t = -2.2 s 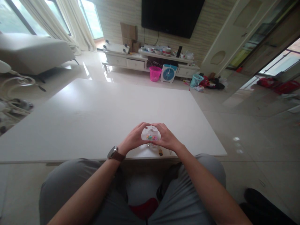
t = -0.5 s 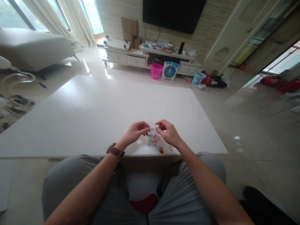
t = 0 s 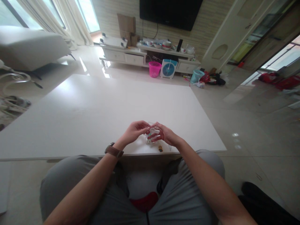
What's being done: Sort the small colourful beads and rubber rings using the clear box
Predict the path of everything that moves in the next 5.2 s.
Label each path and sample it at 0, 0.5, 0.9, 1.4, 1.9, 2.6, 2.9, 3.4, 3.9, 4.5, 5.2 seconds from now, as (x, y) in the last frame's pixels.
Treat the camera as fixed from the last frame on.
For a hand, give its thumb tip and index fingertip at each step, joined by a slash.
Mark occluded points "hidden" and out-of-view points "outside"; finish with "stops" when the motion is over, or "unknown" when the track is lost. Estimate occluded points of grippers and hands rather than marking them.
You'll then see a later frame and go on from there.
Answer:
clear plastic lid: (153, 131) (154, 129) (164, 126) (167, 132) hidden hidden hidden hidden hidden hidden hidden
left hand: (151, 129)/(151, 129) (148, 126)/(149, 126) (144, 121)/(140, 125) (144, 123)/(143, 123) (148, 129)/(144, 130) (147, 129)/(144, 130) (147, 129)/(144, 130) (147, 130)/(144, 130) (147, 130)/(144, 130) (148, 130)/(144, 130) (148, 136)/(149, 138)
right hand: (155, 122)/(150, 129) (157, 120)/(150, 128) (162, 130)/(163, 120) (170, 139)/(164, 128) (156, 141)/(154, 139) (159, 138)/(156, 136) (158, 137)/(158, 137) (157, 138)/(157, 138) (158, 138)/(153, 131) stops

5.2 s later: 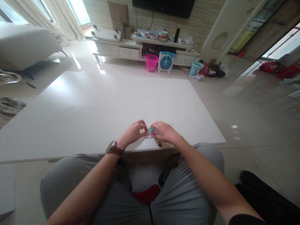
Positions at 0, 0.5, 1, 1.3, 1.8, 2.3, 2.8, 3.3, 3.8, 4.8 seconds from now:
reddish rubber ring: hidden hidden (144, 132) (141, 129) (138, 128) (138, 126) (135, 121) (134, 122) (134, 121) (134, 119)
left hand: (147, 132)/(147, 133) (146, 137)/(146, 139) (144, 130)/(146, 134) (140, 127)/(141, 130) (137, 128)/(138, 130) (138, 131)/(141, 126) (135, 123)/(137, 125) (131, 127)/(133, 127) (137, 126)/(140, 126) (144, 137)/(145, 136)
right hand: (155, 134)/(151, 129) (153, 136)/(149, 132) (153, 137)/(150, 132) (153, 138)/(149, 131) (157, 134)/(154, 128) (158, 134)/(154, 128) (157, 134)/(154, 128) (158, 134)/(154, 129) (154, 135)/(153, 132) (151, 137)/(151, 137)

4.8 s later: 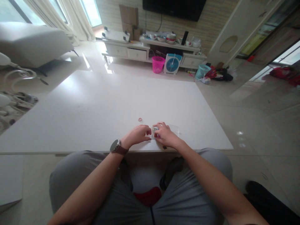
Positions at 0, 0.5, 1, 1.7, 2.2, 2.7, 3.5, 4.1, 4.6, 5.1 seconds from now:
tan rubber ring: hidden hidden hidden (156, 130) (154, 129) (142, 122) stops
left hand: (149, 138)/(150, 137) (151, 138)/(150, 138) (151, 137)/(150, 137) (157, 133)/(157, 130) (156, 132)/(154, 133) (143, 120)/(142, 122) (142, 123)/(145, 119) (148, 133)/(150, 132) (150, 136)/(151, 133) (152, 136)/(153, 135)
right hand: (156, 138)/(156, 139) (156, 137)/(155, 138) (156, 137)/(157, 138) (154, 131)/(156, 132) (154, 132)/(155, 130) (157, 128)/(159, 124) (158, 127)/(159, 126) (155, 140)/(155, 138) (153, 138)/(153, 138) (152, 136)/(153, 137)

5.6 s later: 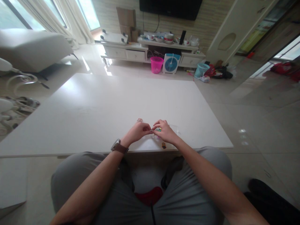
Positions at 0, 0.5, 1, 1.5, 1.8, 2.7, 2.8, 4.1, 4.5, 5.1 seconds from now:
tan rubber ring: (152, 130) (153, 127) (136, 121) (140, 121) (139, 122) hidden hidden hidden hidden hidden
yellowish rubber ring: hidden hidden hidden hidden hidden hidden hidden (151, 133) (139, 122) (142, 122)
left hand: (154, 132)/(150, 134) (154, 129)/(152, 131) (135, 120)/(133, 123) (143, 121)/(140, 122) (140, 121)/(138, 123) (141, 128)/(141, 129) (139, 127)/(139, 128) (152, 135)/(151, 135) (140, 120)/(139, 122) (141, 120)/(141, 121)
right hand: (152, 131)/(151, 132) (153, 128)/(153, 128) (157, 126)/(155, 125) (156, 127)/(155, 127) (159, 127)/(157, 128) (157, 137)/(156, 138) (157, 137)/(156, 138) (151, 133)/(153, 133) (153, 131)/(154, 130) (156, 128)/(156, 129)

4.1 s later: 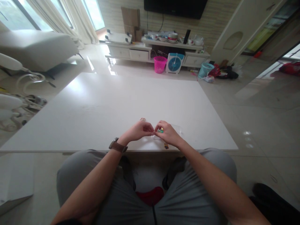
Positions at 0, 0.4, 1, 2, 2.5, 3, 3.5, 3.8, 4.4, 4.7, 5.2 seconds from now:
yellowish rubber ring: (154, 133) (142, 121) (145, 122) stops
left hand: (155, 134)/(153, 135) (143, 120)/(142, 121) (144, 119)/(144, 121) (142, 122)/(143, 124) (144, 121)/(143, 123) (143, 122)/(143, 124) (143, 122)/(144, 123) (143, 122)/(144, 123) (144, 123)/(145, 125) (144, 123)/(145, 125) (147, 124)/(147, 124)
right hand: (153, 133)/(156, 133) (156, 130)/(157, 129) (159, 128)/(159, 129) (160, 129)/(159, 129) (159, 131)/(159, 132) (159, 134)/(157, 131) (159, 134)/(157, 131) (159, 134)/(157, 132) (158, 133)/(158, 133) (160, 132)/(159, 132) (161, 129)/(159, 130)

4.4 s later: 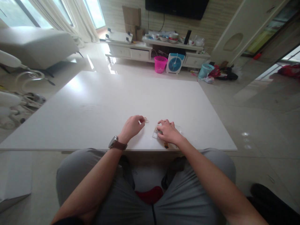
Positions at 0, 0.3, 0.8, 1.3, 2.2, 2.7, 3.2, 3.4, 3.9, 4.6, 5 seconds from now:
grey-green rubber ring: hidden hidden (159, 127) (156, 126) (138, 125) (139, 123) stops
left hand: (144, 122)/(145, 124) (144, 122)/(145, 124) (147, 123)/(148, 124) (158, 128)/(156, 127) (137, 124)/(138, 123) (138, 126)/(140, 125) (139, 125)/(141, 122) (140, 123)/(141, 121) (138, 125)/(139, 124) stops
right hand: (158, 133)/(158, 132) (161, 132)/(159, 132) (161, 129)/(159, 130) (156, 127)/(156, 127) (155, 136)/(156, 134) (156, 138)/(158, 136) stops

